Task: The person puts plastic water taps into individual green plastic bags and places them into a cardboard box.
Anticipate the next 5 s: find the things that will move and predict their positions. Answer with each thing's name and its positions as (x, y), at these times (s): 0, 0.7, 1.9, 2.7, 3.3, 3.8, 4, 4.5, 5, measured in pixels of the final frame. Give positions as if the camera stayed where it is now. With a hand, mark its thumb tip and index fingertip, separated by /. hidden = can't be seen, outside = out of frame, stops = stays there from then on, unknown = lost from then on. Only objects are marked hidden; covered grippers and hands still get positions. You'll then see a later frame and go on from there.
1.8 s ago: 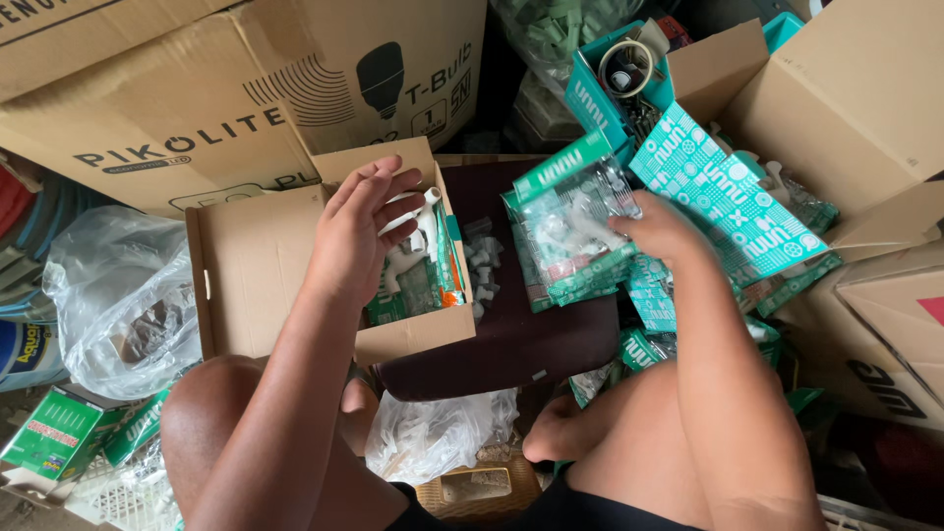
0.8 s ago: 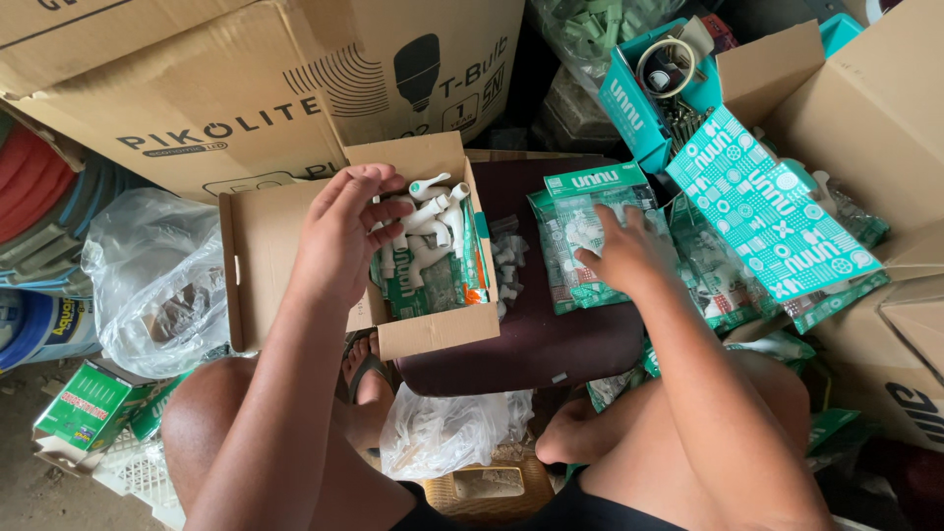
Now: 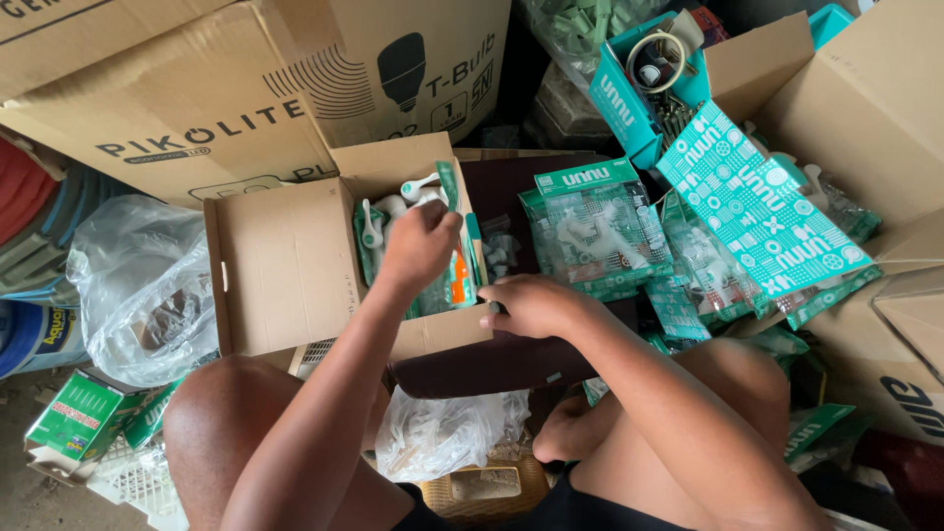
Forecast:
green and clear plastic bag: (460, 243) (444, 180) (504, 312) (517, 286) (517, 287) (518, 302) (509, 302) (483, 253) (469, 267)
left hand: (455, 218)/(455, 231) (316, 161)/(340, 176) (490, 250)/(491, 250) (484, 265)/(495, 226) (477, 271)/(493, 215) (495, 284)/(486, 213) (484, 311)/(491, 222) (476, 267)/(452, 218) (447, 299)/(445, 212)
right hand: (479, 313)/(484, 295) (513, 216)/(514, 228) (485, 246)/(492, 224) (492, 240)/(498, 235) (492, 237)/(496, 232) (549, 201)/(545, 199) (547, 199)/(542, 203) (494, 272)/(524, 227) (538, 233)/(546, 234)

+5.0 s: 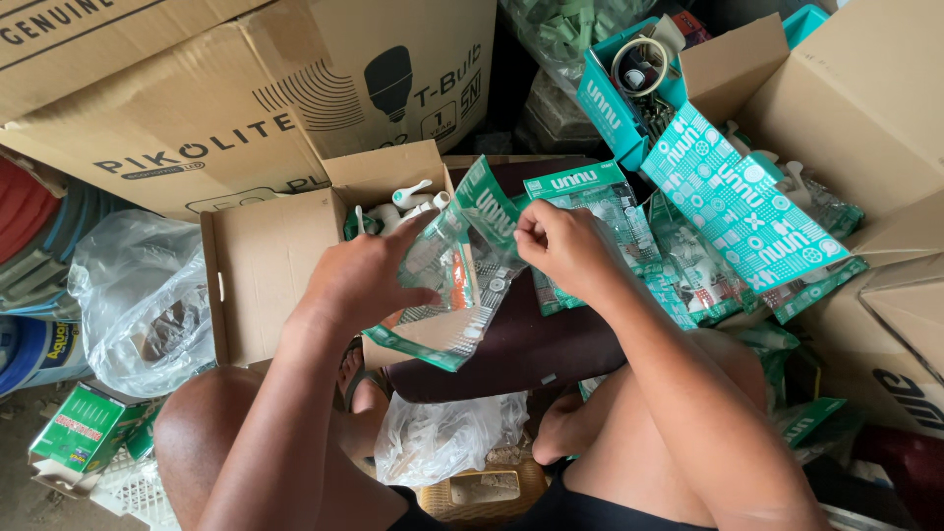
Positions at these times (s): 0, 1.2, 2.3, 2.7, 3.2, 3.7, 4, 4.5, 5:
green and clear plastic bag: (454, 268) (457, 254) (454, 294) (455, 282) (469, 288) (476, 314) (466, 306) (378, 242) (293, 209)
left hand: (433, 300)/(429, 215) (433, 242)/(418, 222) (453, 235)/(452, 240) (420, 223)/(426, 246) (426, 225)/(430, 247) (463, 250)/(468, 250) (476, 288)/(458, 241) (362, 195)/(358, 194) (239, 171)/(243, 175)
right hand: (521, 233)/(530, 234) (483, 263)/(509, 225) (509, 228)/(510, 232) (517, 230)/(520, 238) (527, 219)/(529, 234) (501, 248)/(505, 248) (493, 259)/(505, 259) (504, 198)/(507, 181) (429, 274)/(424, 270)

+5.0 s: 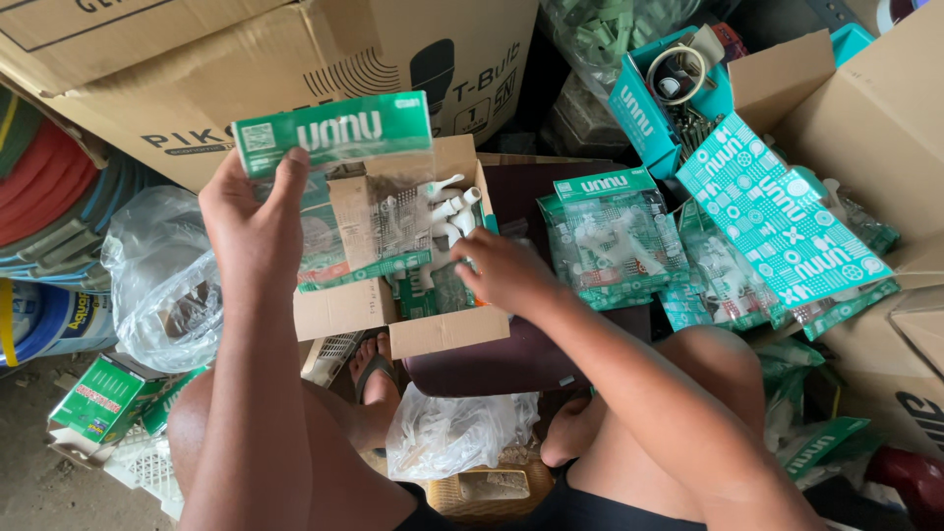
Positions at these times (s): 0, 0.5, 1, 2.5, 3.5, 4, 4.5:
green and clear plastic bag: (347, 192) (309, 192) (318, 181) (442, 222) (476, 226) (443, 187) (436, 180)
white plastic water tap: (448, 211) (448, 211) (448, 222) (481, 195) (470, 242) (439, 221) (430, 218)
left hand: (300, 151)/(303, 155) (248, 150)/(263, 153) (253, 144)/(270, 145) (415, 173)/(425, 179) (460, 194)/(460, 209) (408, 166)/(419, 178) (390, 159)/(404, 165)
right hand: (463, 267)/(457, 264) (446, 259)/(450, 258) (448, 241)/(444, 241) (532, 192)/(544, 177) (498, 231)/(496, 216) (528, 197)/(519, 178) (520, 297)/(524, 306)

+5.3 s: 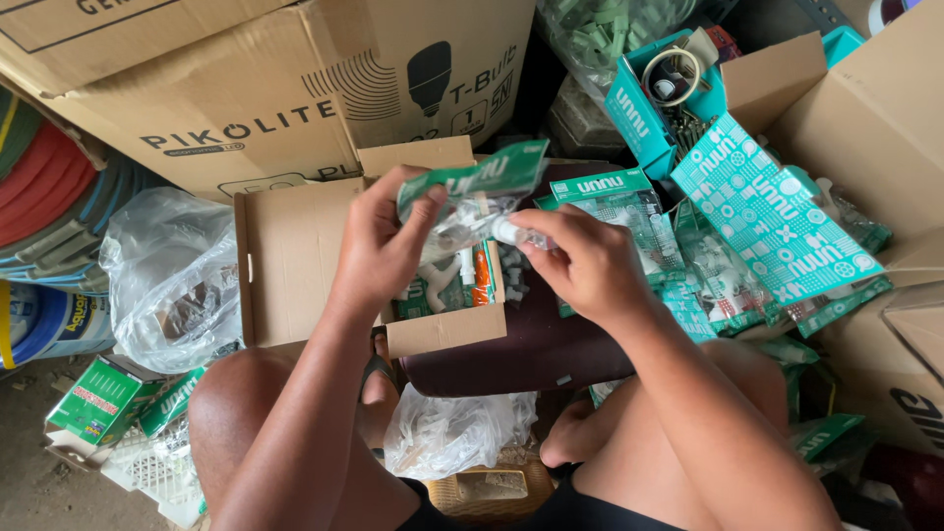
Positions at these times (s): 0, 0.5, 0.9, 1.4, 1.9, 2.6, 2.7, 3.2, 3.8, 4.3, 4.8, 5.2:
green and clear plastic bag: (472, 199) (503, 220) (488, 213) (469, 217) (499, 204) (505, 206) (508, 206) (518, 199) (543, 149) (657, 182) (617, 238) (627, 227)
white plastic water tap: (460, 226) (478, 248) (470, 243) (481, 262) (494, 249) (503, 254) (506, 255) (512, 249) (559, 205) (668, 198) (611, 242) (622, 232)
left hand: (438, 186)/(446, 191) (478, 200)/(485, 204) (464, 191)/(474, 197) (409, 159)/(425, 168) (458, 209)/(466, 197) (434, 193)/(462, 188) (436, 195)/(465, 187) (455, 186)/(474, 192) (461, 174)/(471, 166) (467, 179)/(475, 172) (426, 171)/(439, 166) (410, 181)/(420, 181)
right hand: (521, 240)/(510, 212) (508, 236)/(505, 227) (523, 233)/(505, 221) (524, 243)/(515, 231) (547, 200)/(536, 190) (581, 193)/(542, 183) (565, 195)/(551, 191) (574, 177)/(565, 183) (598, 212)/(596, 196) (699, 214)/(693, 189) (602, 262)/(624, 229) (549, 262)/(553, 251)

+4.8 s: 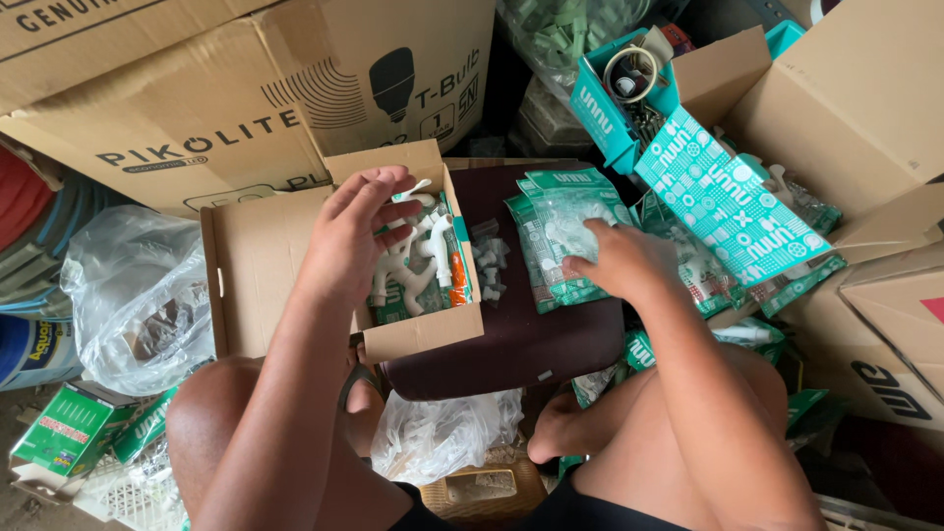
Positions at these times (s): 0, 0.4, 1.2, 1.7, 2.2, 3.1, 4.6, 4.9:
green and clear plastic bag: (578, 232) (589, 215) stops
green and clear plastic bag with orange label: hidden hidden hidden (360, 246) (419, 168) (473, 247) (496, 264) (492, 283)
left hand: (387, 176)/(401, 170) (374, 186)/(385, 186) (379, 250)/(330, 204) (347, 248)/(339, 237) (335, 186)/(340, 184) (424, 205)/(364, 160) (462, 227)/(480, 201) (468, 275)/(480, 247)
right hand: (570, 257)/(590, 224) (519, 260)/(523, 249) (502, 287)/(501, 269) (491, 295)/(491, 273) (474, 243)/(496, 193) (512, 215)/(497, 209) (470, 267)/(462, 237) (483, 252)/(477, 227)

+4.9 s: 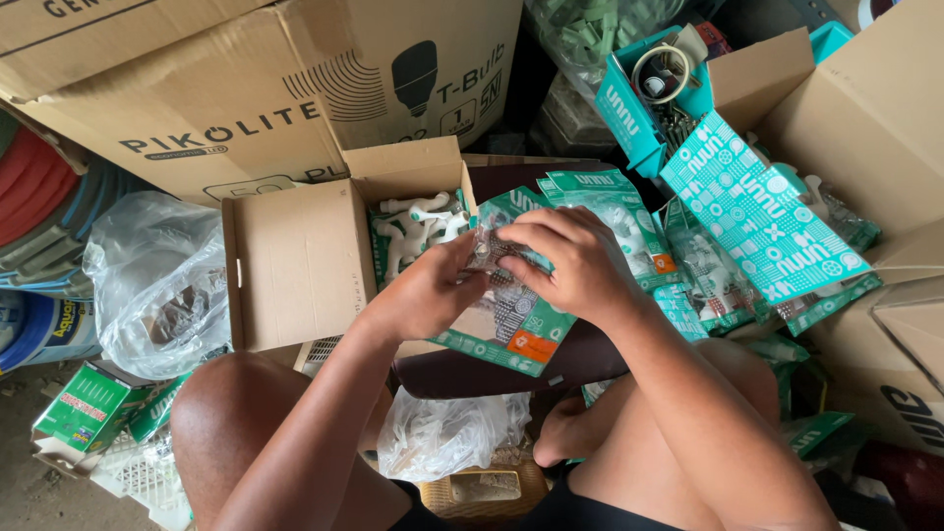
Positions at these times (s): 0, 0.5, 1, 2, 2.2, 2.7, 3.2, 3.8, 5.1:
green and clear plastic bag with orange label: (509, 288) (507, 312) (495, 326) (484, 258) (463, 212) (504, 256) (497, 313) (515, 303) (491, 231)
left hand: (485, 278)/(499, 249) (493, 273)/(497, 270) (502, 289)/(496, 281) (344, 178)/(456, 172) (329, 259)/(489, 184) (505, 252)/(480, 183) (495, 272)/(499, 273) (510, 262)/(505, 287) (469, 265)/(467, 247)
right hand: (502, 257)/(497, 231) (501, 261)/(504, 250) (511, 251)/(512, 248) (549, 229)/(554, 216) (575, 215)/(560, 202) (553, 238)/(564, 252) (528, 233)/(547, 190) (523, 227)/(514, 222) (515, 246)/(538, 229)

